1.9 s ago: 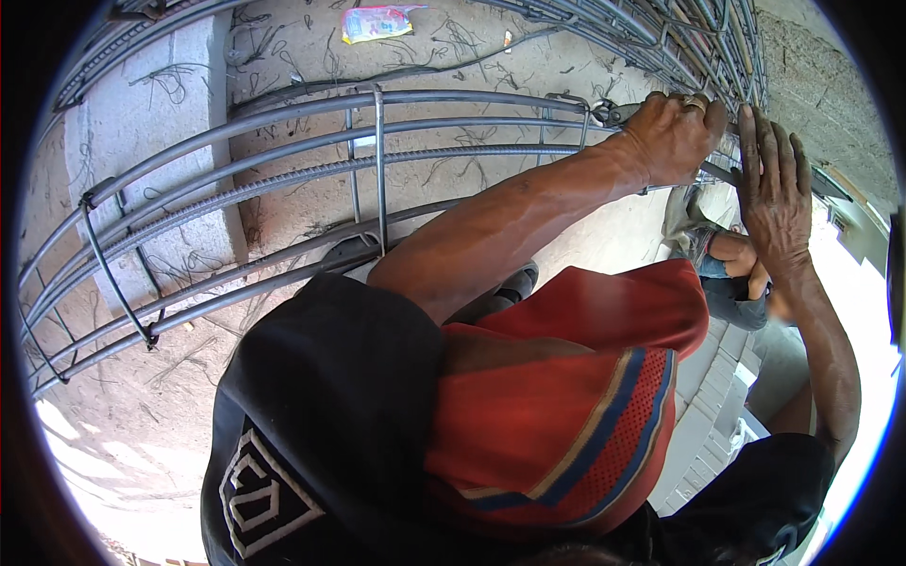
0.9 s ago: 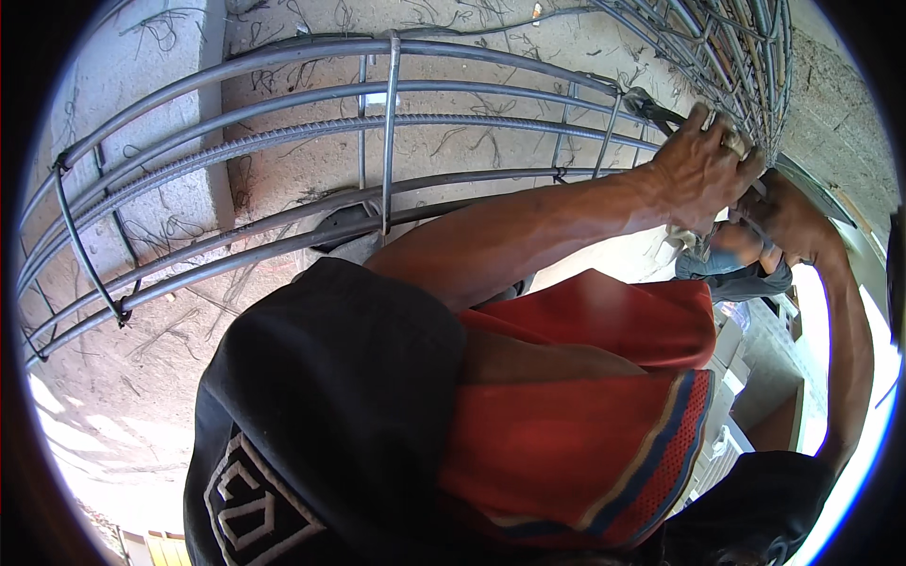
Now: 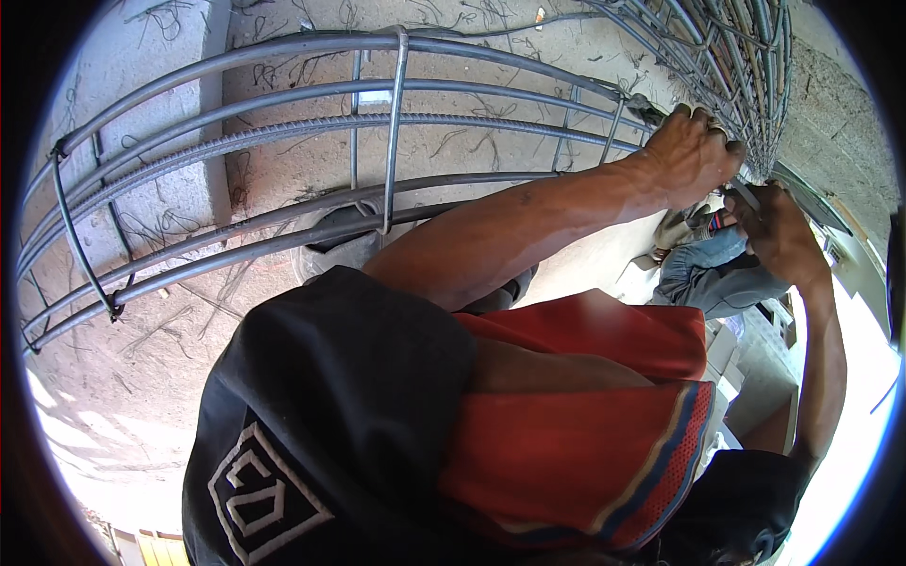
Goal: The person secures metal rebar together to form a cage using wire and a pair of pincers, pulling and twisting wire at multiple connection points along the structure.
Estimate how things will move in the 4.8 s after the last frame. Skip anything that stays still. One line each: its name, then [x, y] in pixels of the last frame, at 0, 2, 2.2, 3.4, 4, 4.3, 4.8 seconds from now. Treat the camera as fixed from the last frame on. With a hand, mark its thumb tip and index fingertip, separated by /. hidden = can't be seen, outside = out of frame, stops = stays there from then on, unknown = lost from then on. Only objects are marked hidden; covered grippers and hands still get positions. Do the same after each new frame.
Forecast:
steel pincers with yellow bands: [657, 120] [450, 274] [409, 288] [340, 247] [315, 284] stops
bundle of thin tie wires: hidden [544, 70] [491, 90] [248, 251] [234, 283] [252, 284] [252, 284]
single looped tie wire: hidden hidden hidden hidden hidden [231, 308] [223, 282]
left hand: [716, 174]/[718, 155] [611, 65]/[588, 53] [625, 77]/[608, 13] [228, 284]/[225, 274] [207, 320]/[207, 295] [209, 345]/[204, 323] [186, 320]/[189, 301]
right hand: [731, 204]/[739, 185] [515, 319]/[504, 293] [486, 321]/[465, 298] [388, 292]/[378, 255] [274, 332]/[242, 324] [291, 299]/[266, 291] [301, 288]/[288, 268]

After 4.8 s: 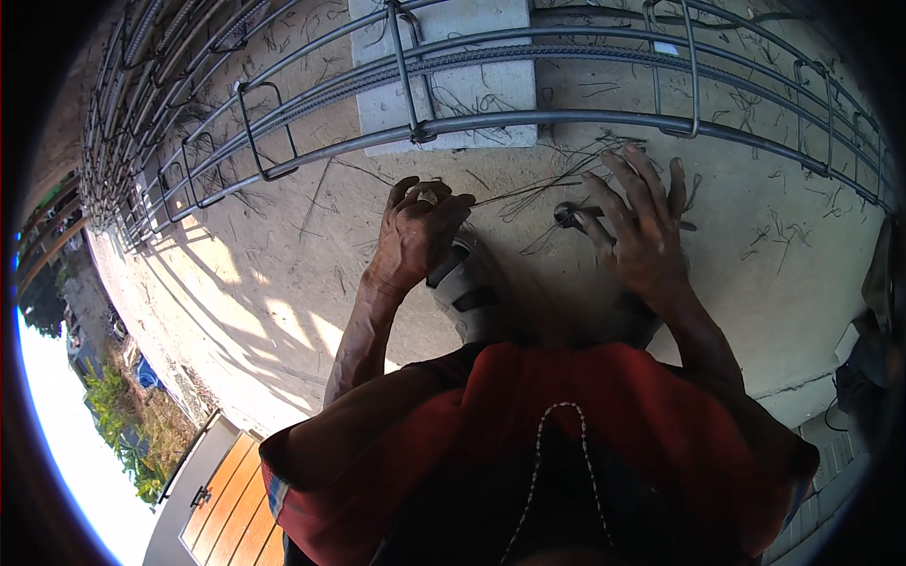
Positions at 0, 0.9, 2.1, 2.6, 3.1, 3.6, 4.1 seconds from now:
single looped tie wire: [512, 194] hidden hidden hidden [569, 239] [563, 238] hidden
left hand: [459, 218]/[471, 199] [476, 225]/[458, 177] [507, 282]/[499, 273] [516, 254]/[529, 217] [509, 255]/[504, 242] [501, 250]/[498, 236] [533, 225]/[527, 215]
right hand: [594, 212]/[590, 183] [615, 206]/[611, 193] [612, 248]/[606, 231] [608, 247]/[603, 226] [613, 248]/[609, 222] [615, 247]/[611, 217] [630, 251]/[629, 218]

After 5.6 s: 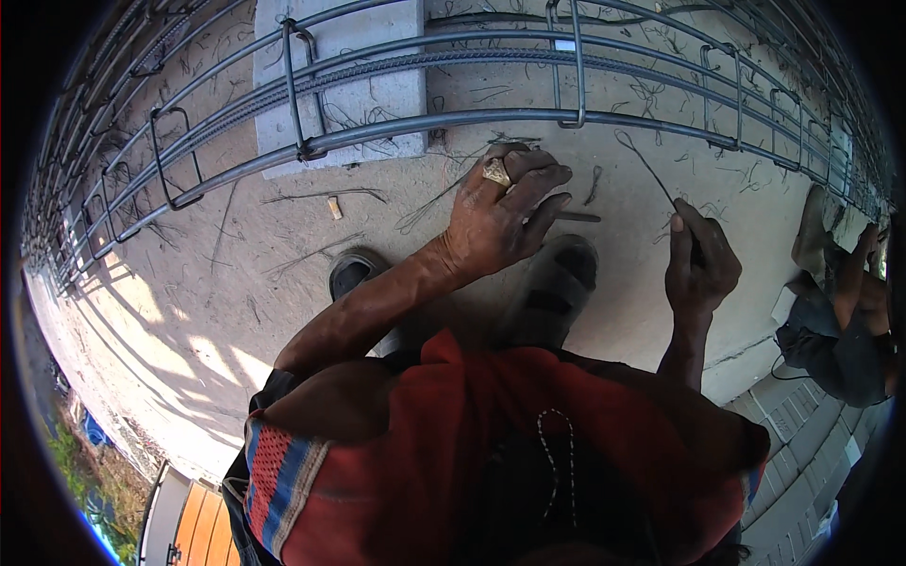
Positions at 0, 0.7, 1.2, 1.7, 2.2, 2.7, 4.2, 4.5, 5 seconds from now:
single looped tie wire: [648, 170] [571, 108] [564, 119] [570, 134] [562, 146] [564, 125] [578, 120] [575, 119] [577, 110]
left hand: [550, 195]/[553, 165] [547, 127]/[544, 104] [543, 131]/[539, 145] [565, 152]/[556, 179] [549, 157]/[545, 165] [555, 131]/[551, 147] [573, 126]/[572, 125] [560, 126]/[559, 125] [572, 135]/[568, 129]
right hand: [668, 210]/[669, 196] [612, 90]/[609, 78] [596, 116]/[599, 111] [599, 151]/[586, 127] [576, 165]/[581, 130] [586, 157]/[588, 109] [593, 112]/[603, 101] [616, 126]/[620, 113] [578, 93]/[594, 101]

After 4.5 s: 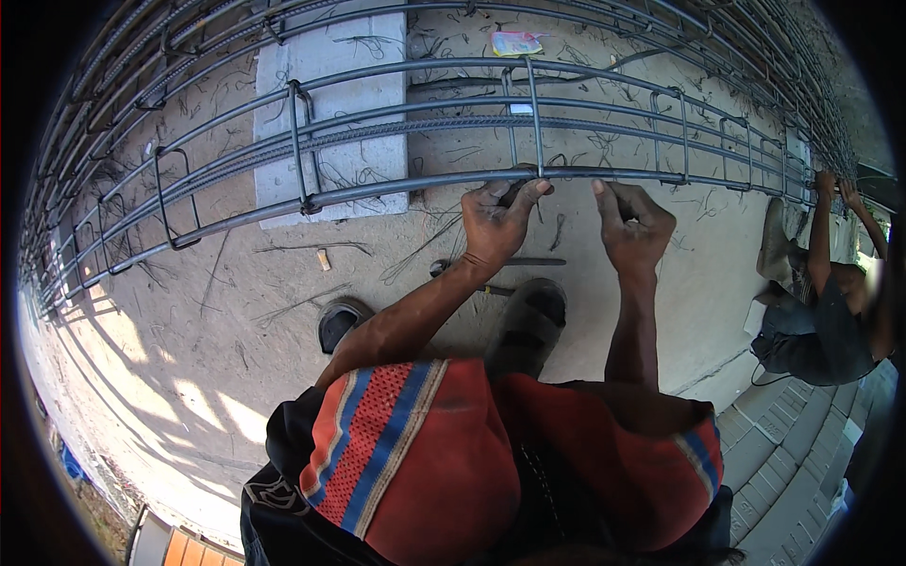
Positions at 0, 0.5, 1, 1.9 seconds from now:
left hand: [542, 182]/[541, 182] [552, 191]/[549, 185] [537, 194]/[540, 183] [539, 195]/[533, 213]
right hand: [591, 180]/[594, 169] [558, 152]/[572, 159] [560, 200]/[564, 195] [562, 205]/[560, 197]

